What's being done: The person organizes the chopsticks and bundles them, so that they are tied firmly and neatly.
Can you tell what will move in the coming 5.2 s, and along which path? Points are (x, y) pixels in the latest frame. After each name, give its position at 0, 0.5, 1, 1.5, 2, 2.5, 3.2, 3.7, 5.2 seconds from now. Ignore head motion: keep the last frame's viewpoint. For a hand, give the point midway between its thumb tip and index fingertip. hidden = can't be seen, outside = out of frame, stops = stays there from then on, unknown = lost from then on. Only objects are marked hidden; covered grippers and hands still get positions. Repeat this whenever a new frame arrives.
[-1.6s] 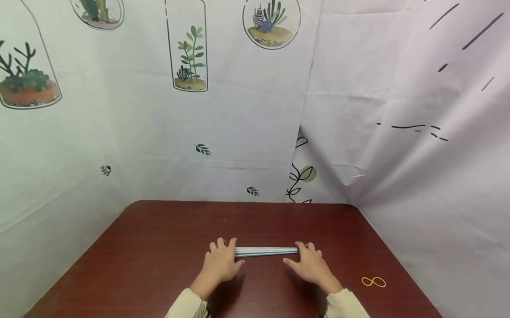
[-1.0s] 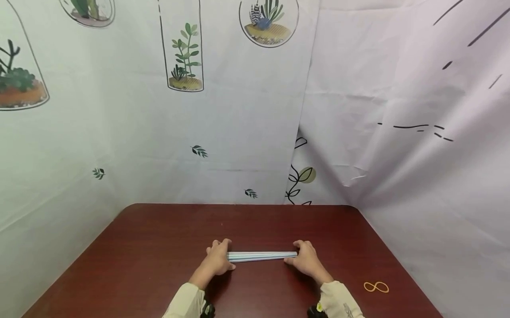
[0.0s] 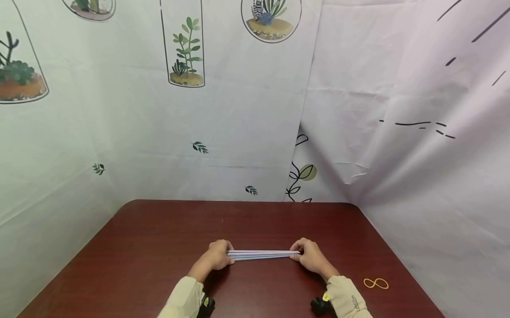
bundle of pastel chopsticks: (262, 254) (262, 255) (261, 256) (260, 256) (260, 256) (261, 253) (263, 248) (265, 243) (271, 208)
left hand: (229, 261) (229, 262) (228, 266) (227, 267) (227, 266) (227, 264) (231, 253) (235, 249) (237, 213)
right hand: (288, 258) (287, 258) (287, 259) (287, 259) (287, 259) (288, 257) (288, 252) (288, 249) (296, 213)

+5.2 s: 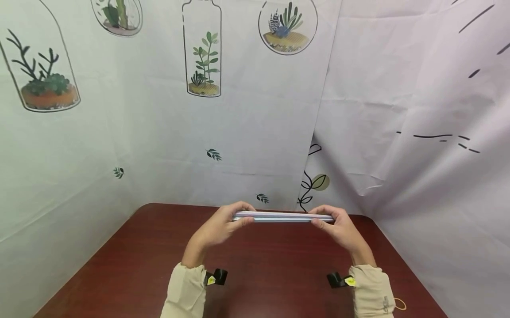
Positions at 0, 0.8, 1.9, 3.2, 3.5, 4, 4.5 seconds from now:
bundle of pastel chopsticks: (284, 216) (285, 212) (290, 214) (301, 213) (300, 214) (296, 212) (293, 212)
left hand: (250, 221) (256, 217) (259, 219) (277, 212) (279, 215) (274, 214) (270, 211)
right hand: (309, 222) (310, 212) (300, 214) (313, 219) (309, 219) (303, 213) (302, 213)

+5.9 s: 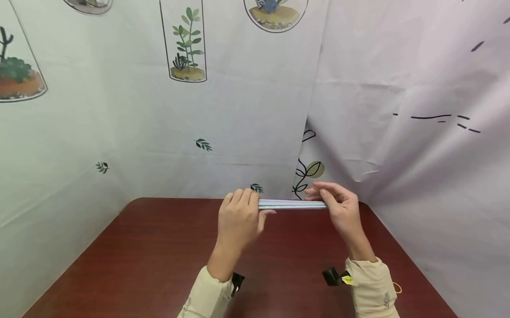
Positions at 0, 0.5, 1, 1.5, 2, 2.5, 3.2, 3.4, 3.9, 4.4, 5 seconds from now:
yellow rubber band: (397, 288) (397, 288) (384, 276) (367, 260) (366, 227) (329, 207) (331, 231) (337, 236) (320, 223) (321, 212) (315, 209)
left hand: (262, 206) (254, 204) (252, 202) (251, 204) (250, 205) (253, 209) (254, 210) (254, 209) (251, 207) (251, 206) (255, 210)

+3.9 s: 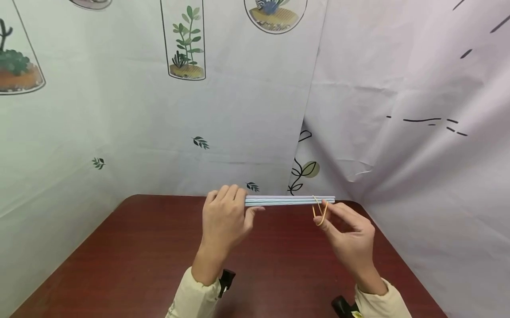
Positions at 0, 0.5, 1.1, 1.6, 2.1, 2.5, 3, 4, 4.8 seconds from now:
yellow rubber band: (320, 212) (319, 204) (314, 202) (308, 202) (301, 198) (279, 213) (279, 220) (305, 211) (298, 216)
right hand: (318, 212) (327, 199) (313, 193) (307, 197) (306, 198) (300, 218) (315, 216) (324, 199) (309, 217)

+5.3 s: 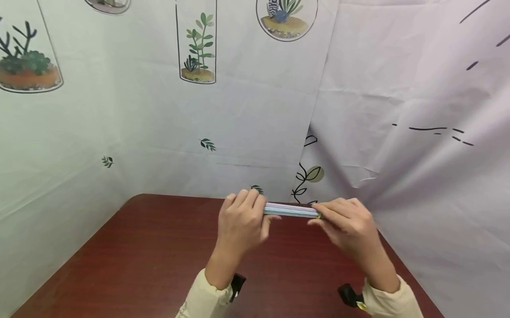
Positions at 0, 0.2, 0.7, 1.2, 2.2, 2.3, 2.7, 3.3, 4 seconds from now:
bundle of pastel chopsticks: (292, 210) (292, 210) (293, 211) (292, 210) (292, 209) (293, 208) (301, 207) (302, 217) (287, 214)
yellow rubber band: (320, 215) (314, 214) (311, 214) (306, 210) (295, 209) (296, 208) (305, 207) (307, 217) (291, 215)
left hand: (266, 209) (267, 211) (269, 211) (268, 211) (270, 209) (270, 209) (273, 204) (269, 218) (259, 219)
right hand: (311, 215) (305, 216) (302, 213) (304, 212) (310, 212) (313, 209) (323, 210) (324, 222) (309, 221)

